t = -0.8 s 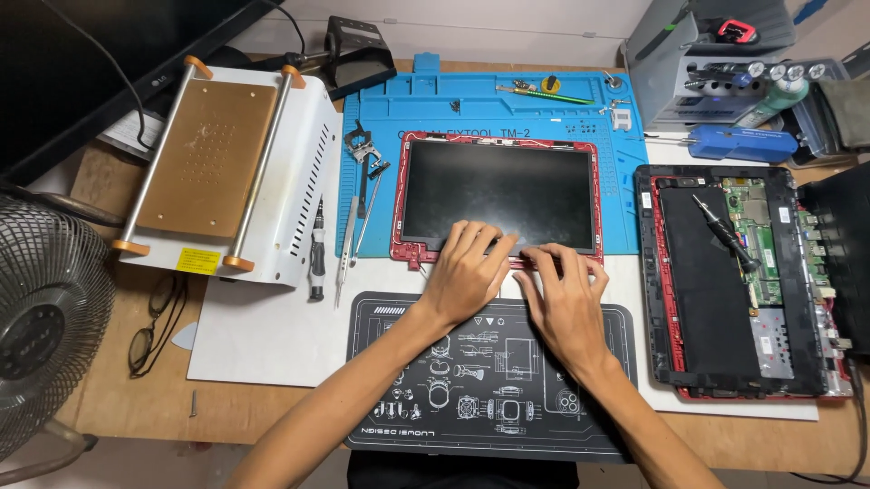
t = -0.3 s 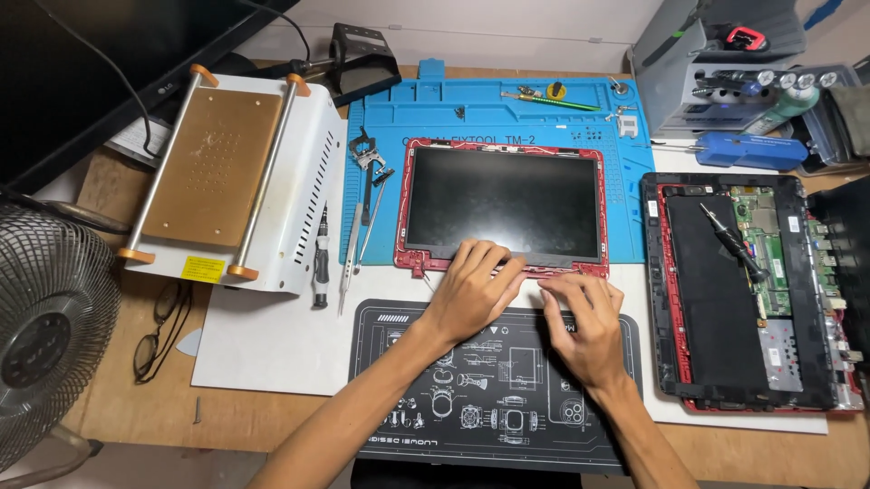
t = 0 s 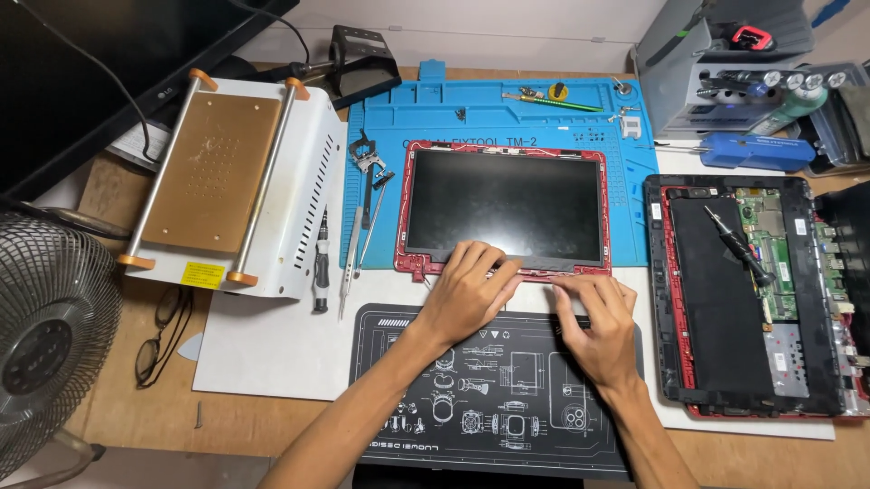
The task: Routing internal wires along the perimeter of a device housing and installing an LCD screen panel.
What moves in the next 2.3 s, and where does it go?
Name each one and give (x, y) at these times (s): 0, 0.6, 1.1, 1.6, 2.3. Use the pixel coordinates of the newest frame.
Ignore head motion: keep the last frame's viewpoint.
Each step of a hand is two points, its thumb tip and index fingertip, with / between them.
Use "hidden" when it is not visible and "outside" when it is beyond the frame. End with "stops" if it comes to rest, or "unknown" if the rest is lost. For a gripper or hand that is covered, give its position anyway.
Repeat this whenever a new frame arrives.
left hand: (519, 275)/(516, 270) (514, 281)/(522, 273) (505, 280)/(519, 275) stops

